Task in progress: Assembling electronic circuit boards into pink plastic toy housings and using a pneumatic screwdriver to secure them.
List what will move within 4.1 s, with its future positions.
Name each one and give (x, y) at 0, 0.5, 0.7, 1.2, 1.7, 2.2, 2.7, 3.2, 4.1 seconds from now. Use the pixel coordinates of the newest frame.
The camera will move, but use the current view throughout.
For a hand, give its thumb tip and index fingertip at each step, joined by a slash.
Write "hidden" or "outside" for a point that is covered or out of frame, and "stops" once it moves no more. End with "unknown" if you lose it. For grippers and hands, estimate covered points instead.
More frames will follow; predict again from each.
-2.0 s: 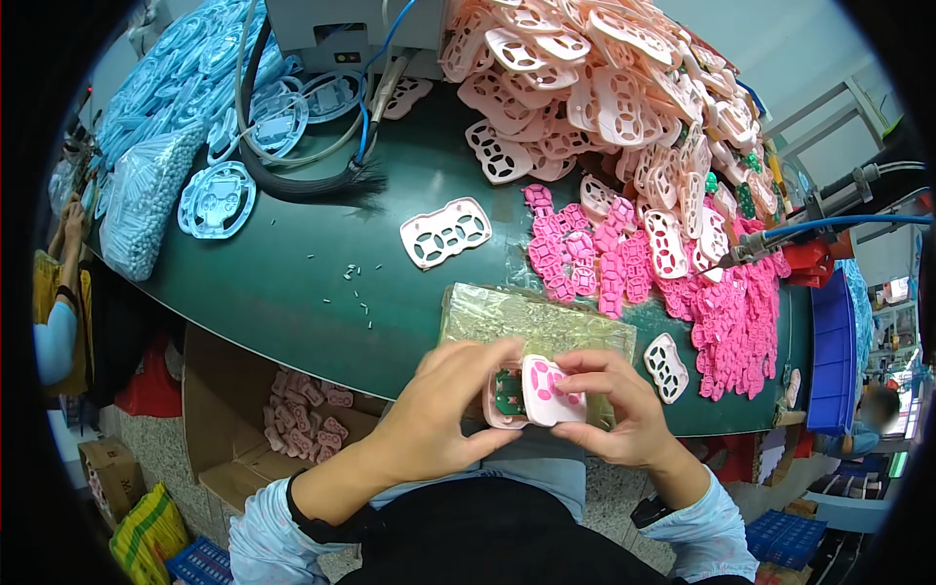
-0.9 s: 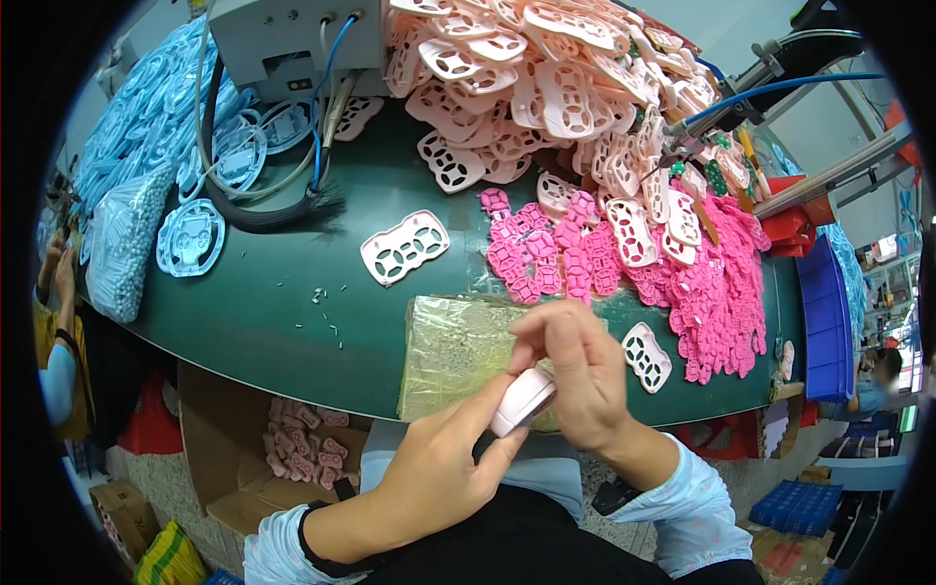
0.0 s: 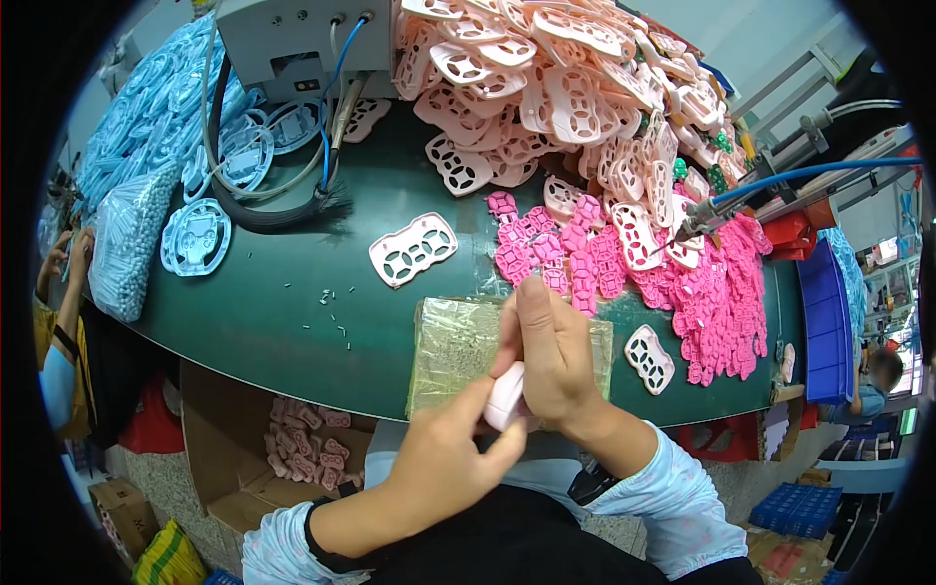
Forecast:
pink toy front cover with buttons: (507, 396) (514, 397) (501, 411) (505, 410) (510, 425) (538, 430) (556, 405) (535, 420) (521, 408)
pink back shell with fitted circuit board: (502, 395) (509, 376) (501, 389) (505, 410) (511, 405) (532, 423) (551, 401) (534, 416) (521, 399)
left hand: (527, 426)/(506, 376) (487, 410)/(483, 367) (482, 431)/(476, 347) (482, 413)/(486, 363) (498, 446)/(491, 385) (544, 459)/(537, 401) (547, 443)/(547, 385) (523, 434)/(532, 386) (500, 427)/(503, 374)
right hand: (528, 280)/(501, 334) (525, 431)/(508, 359) (546, 438)/(532, 379) (523, 467)/(540, 350) (553, 486)/(544, 375) (588, 335)/(556, 383) (589, 300)/(571, 331) (578, 369)/(551, 372) (550, 416)/(554, 373)

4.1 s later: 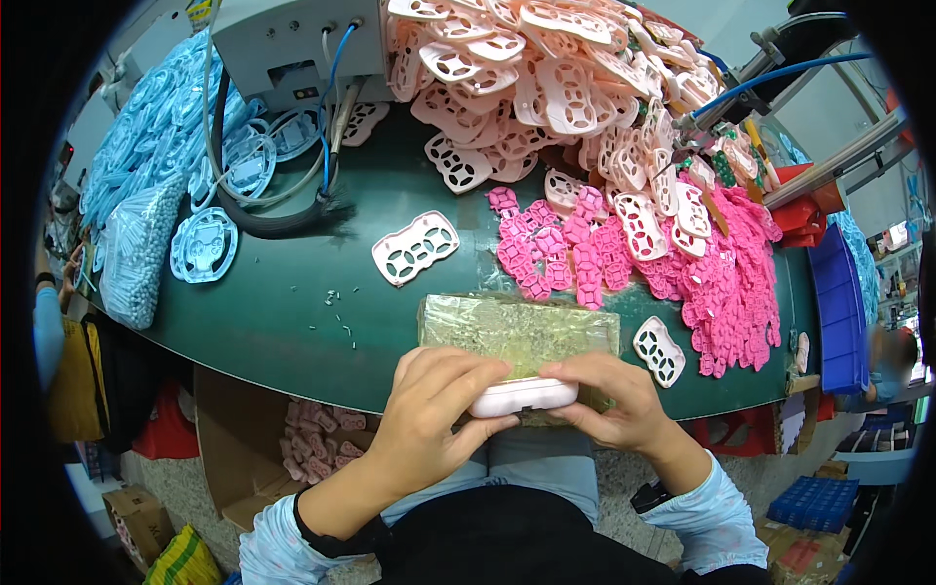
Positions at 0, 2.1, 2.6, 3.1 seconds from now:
pink toy front cover with buttons: (524, 401) (540, 375) (535, 373) (529, 372)
pink back shell with fitted circuit board: (524, 392) (535, 368) (531, 366) (527, 364)
pneumatic screwdriver: (753, 88) hidden hidden (670, 413)
left hand: (503, 421)/(503, 367) (533, 402)/(541, 346) (580, 406)/(601, 358) (501, 365)/(513, 320)

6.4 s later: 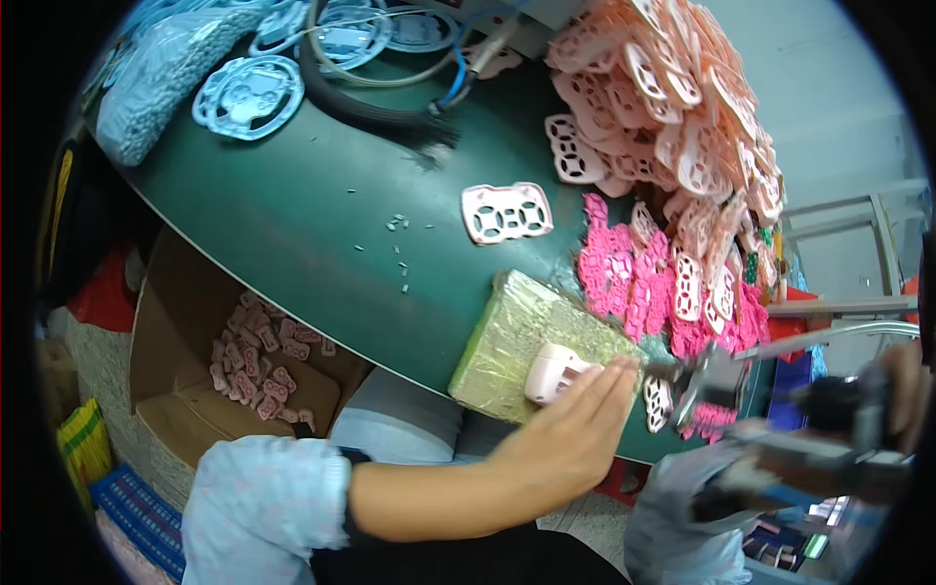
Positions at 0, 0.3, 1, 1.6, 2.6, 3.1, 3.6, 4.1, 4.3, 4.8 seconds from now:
pneumatic screwdriver: (804, 402) (823, 343) (832, 302) (842, 256) (844, 245) (805, 247) stops
pink toy back shell: hidden hidden hidden hidden (601, 276) (633, 274) (568, 357) (558, 407) (555, 410) (551, 387)
green circuit board: hidden hidden hidden hidden (628, 246) (667, 284) (705, 323) (592, 364) (574, 378) (549, 439)
left hand: (580, 430)/(611, 374) (539, 433)/(575, 357) (472, 268)/(463, 254) (582, 235)/(591, 224) (611, 230)/(595, 242) (636, 280)/(605, 210) (572, 346)/(570, 324) (567, 384)/(569, 354) (548, 386)/(549, 367) (518, 440)/(538, 426)

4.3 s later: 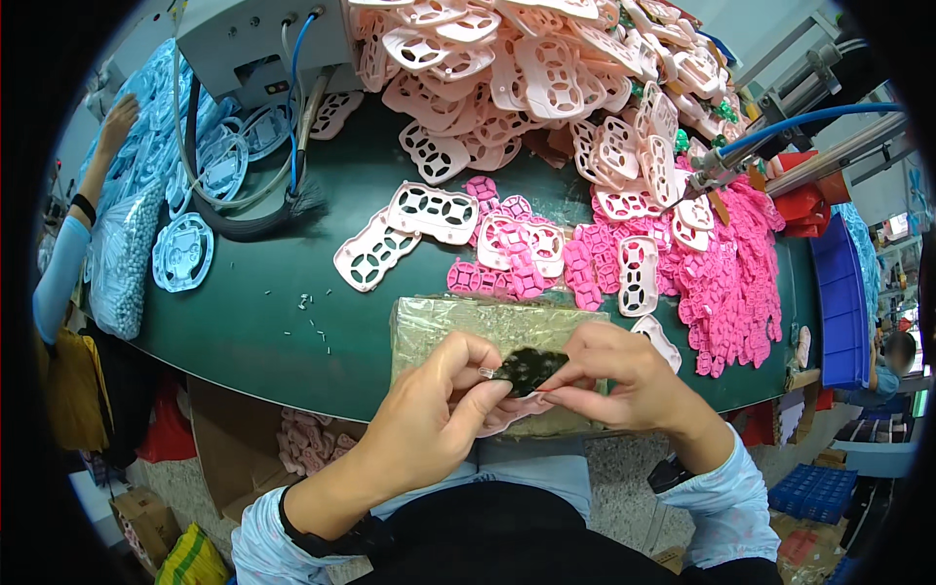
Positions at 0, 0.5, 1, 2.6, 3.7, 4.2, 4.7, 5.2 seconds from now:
pink toy back shell: (515, 409) (513, 384) (511, 390) (509, 393) stops
green circuit board: (528, 370) (521, 440) (532, 456) (526, 451) (522, 472) stops
left hand: (494, 388)/(493, 367) (490, 446)/(502, 430) (498, 453)/(515, 435) (498, 447)/(517, 424) (497, 461)/(506, 447) (503, 462)/(515, 446) stops
right hand: (553, 399)/(549, 384) (557, 402)/(552, 390) (555, 378)/(550, 356) (559, 407)/(562, 393) (548, 443)/(546, 419) (556, 448)/(558, 414) (551, 450)/(552, 411) (550, 451)/(548, 407)

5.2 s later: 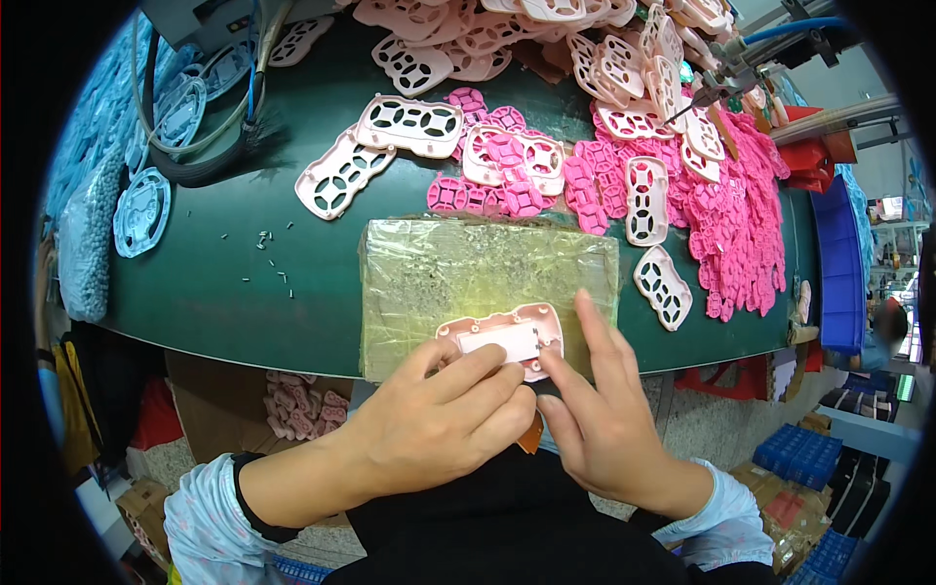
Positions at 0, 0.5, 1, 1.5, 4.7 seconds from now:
pneumatic screwdriver: (775, 37) (775, 37) (775, 37) (775, 37) (698, 339)
green circuit board: (528, 433) (511, 394) (493, 351) (497, 346) (496, 341)
left hand: (499, 419)/(511, 403) (483, 405)/(536, 362) (479, 409)/(480, 326) (477, 408)/(489, 351) (502, 406)/(510, 361)
right hand: (551, 403)/(547, 351) (535, 442)/(525, 425) (545, 362)/(522, 330) (536, 374)/(518, 339) unknown

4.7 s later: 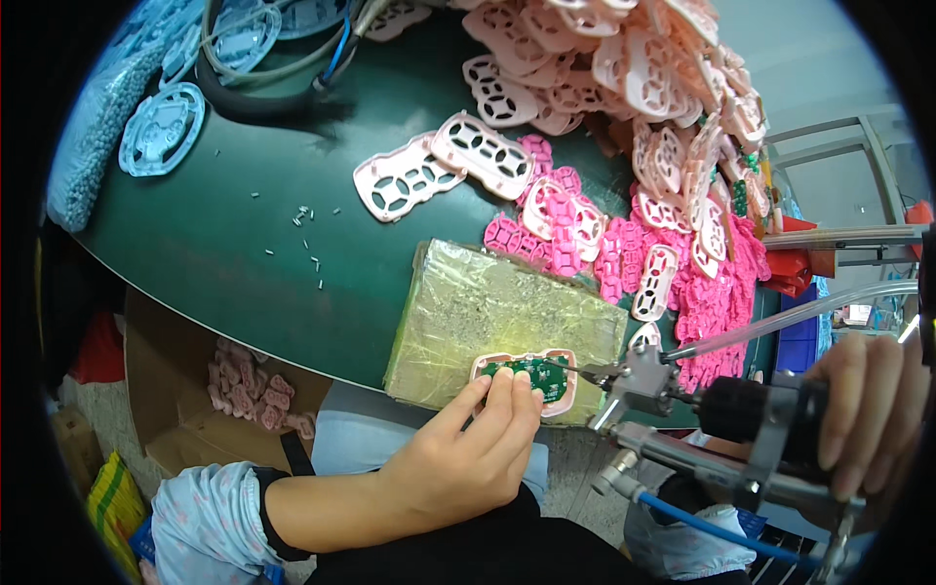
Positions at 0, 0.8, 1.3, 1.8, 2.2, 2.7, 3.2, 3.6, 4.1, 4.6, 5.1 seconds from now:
pneumatic screwdriver: (724, 408) (640, 520) (625, 522) (847, 313) (872, 208) (866, 169) stops
pink perforated front cover: (407, 177) (407, 177) (407, 177) (447, 163) (362, 138) (367, 201) (361, 202) (443, 299) (492, 338) (504, 344) (498, 379)
bright pink button pad: (563, 230) (563, 230) (563, 230) (563, 230) (563, 230) (563, 230) (565, 224) (611, 314) (535, 410) (553, 413) (532, 418)
left hand: (510, 437)/(528, 398) (536, 429)/(536, 393) (532, 440)/(531, 397) (436, 199)/(421, 144) (340, 161)/(338, 130) (403, 165)/(385, 121) (390, 191)/(365, 169) (460, 208)/(478, 233) (478, 230)/(596, 307) (486, 307)/(553, 300) (530, 431)/(540, 323)

